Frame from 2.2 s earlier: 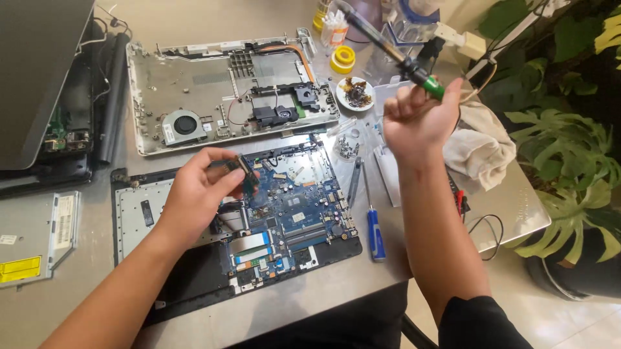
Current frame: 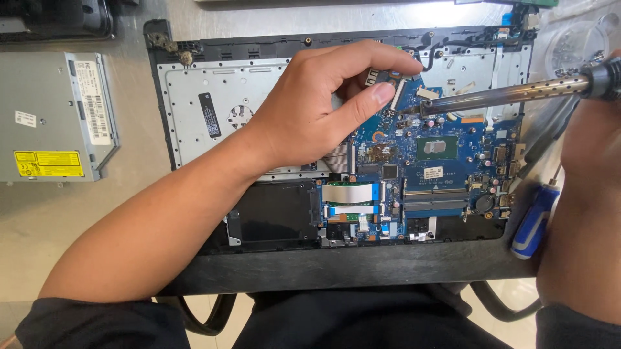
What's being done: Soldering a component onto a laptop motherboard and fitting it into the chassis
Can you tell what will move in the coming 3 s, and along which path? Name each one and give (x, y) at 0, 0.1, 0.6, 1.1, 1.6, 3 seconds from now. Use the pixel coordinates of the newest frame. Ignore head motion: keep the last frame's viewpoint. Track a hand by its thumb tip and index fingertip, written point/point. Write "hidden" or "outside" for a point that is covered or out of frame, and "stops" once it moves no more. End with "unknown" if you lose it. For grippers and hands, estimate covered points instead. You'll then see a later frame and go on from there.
green-handled soldering iron: hidden (597, 80) (590, 82) (591, 73) (599, 83) outside
small blue USB circuit board: (386, 97) (386, 98) (385, 93) (386, 101) (388, 124) (417, 208)
left hand: (388, 89)/(415, 70) (388, 88)/(415, 68) (389, 85)/(417, 67) (391, 92)/(405, 73) (395, 115)/(411, 91) (424, 217)/(440, 182)

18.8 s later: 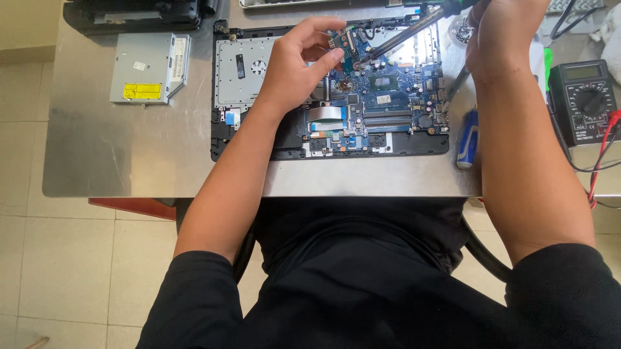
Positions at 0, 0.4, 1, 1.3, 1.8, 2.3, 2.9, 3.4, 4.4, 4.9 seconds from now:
green-handled soldering iron: (450, 8) (448, 6) outside outside outside outside outside outside (435, 2) (430, 31)
small blue USB circuit board: (344, 47) (343, 44) (327, 36) (336, 38) (365, 53) (327, 25) (332, 24) (334, 24) (328, 25) (321, 23)
left hand: (340, 53)/(342, 26) (336, 48)/(333, 31) (326, 37)/(320, 16) (332, 42)/(325, 37) (363, 65)/(352, 80) (322, 31)/(290, 3) (315, 28)/(317, 15) (319, 31)/(319, 12) (313, 26)/(318, 21) (306, 23)/(308, 22)
right hand: outside/(511, 4) outside/(509, 5) outside outside outside/(545, 2) outside/(542, 2) outside outside outside (473, 25)/(455, 54)

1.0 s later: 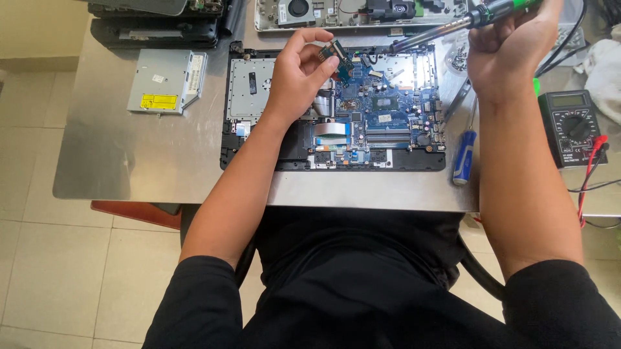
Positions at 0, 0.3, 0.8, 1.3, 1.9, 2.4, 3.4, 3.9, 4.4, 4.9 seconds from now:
green-handled soldering iron: (476, 17) (488, 9) (497, 3) (496, 5) outside outside (433, 33) (429, 58) (434, 68) (433, 72)
small blue USB circuit board: (336, 58) (345, 60) (372, 73) (337, 48) (341, 48) (342, 48) (337, 49) (331, 46) stops
left hand: (335, 59)/(331, 40) (341, 64)/(335, 59) (369, 83)/(359, 97) (332, 53)/(305, 28) (326, 51)/(328, 39) (328, 53)/(329, 37) (323, 49)/(327, 45) (316, 46)/(318, 45) stops
right hand: outside/(517, 27) outside/(529, 23) outside/(530, 37) outside/(528, 36) outside/(516, 26) outside/(516, 24) (481, 30)/(464, 21) (467, 54)/(451, 79) (472, 65)/(458, 87) (478, 63)/(460, 76)

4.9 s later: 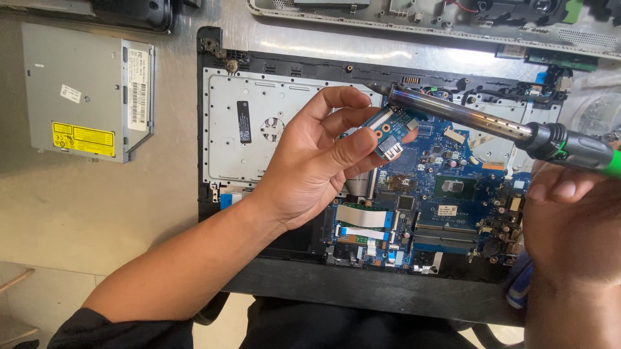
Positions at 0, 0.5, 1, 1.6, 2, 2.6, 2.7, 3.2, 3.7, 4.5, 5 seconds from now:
green-handled soldering iron: (541, 141) (536, 143) (533, 145) (530, 149) (528, 151) (528, 153) (532, 152) (620, 115) (616, 112) (618, 109) (617, 105)
small blue USB circuit board: (392, 130) (391, 131) (390, 131) (389, 133) (388, 133) (387, 133) (388, 133) (393, 136) (386, 146) (394, 154) (386, 149)
left hand: (370, 140)/(365, 104) (369, 139)/(364, 105) (367, 136)/(363, 104) (366, 139)/(360, 106) (365, 137)/(358, 101) (362, 135)/(355, 93) (366, 137)/(358, 95) (373, 137)/(353, 97) (386, 159)/(375, 133) (383, 164)/(364, 116) (370, 135)/(357, 97)
right hand: outside/(589, 172) outside/(594, 168) outside/(600, 171) outside/(605, 171) outside/(598, 173) outside/(604, 170) outside/(612, 170) outside stops

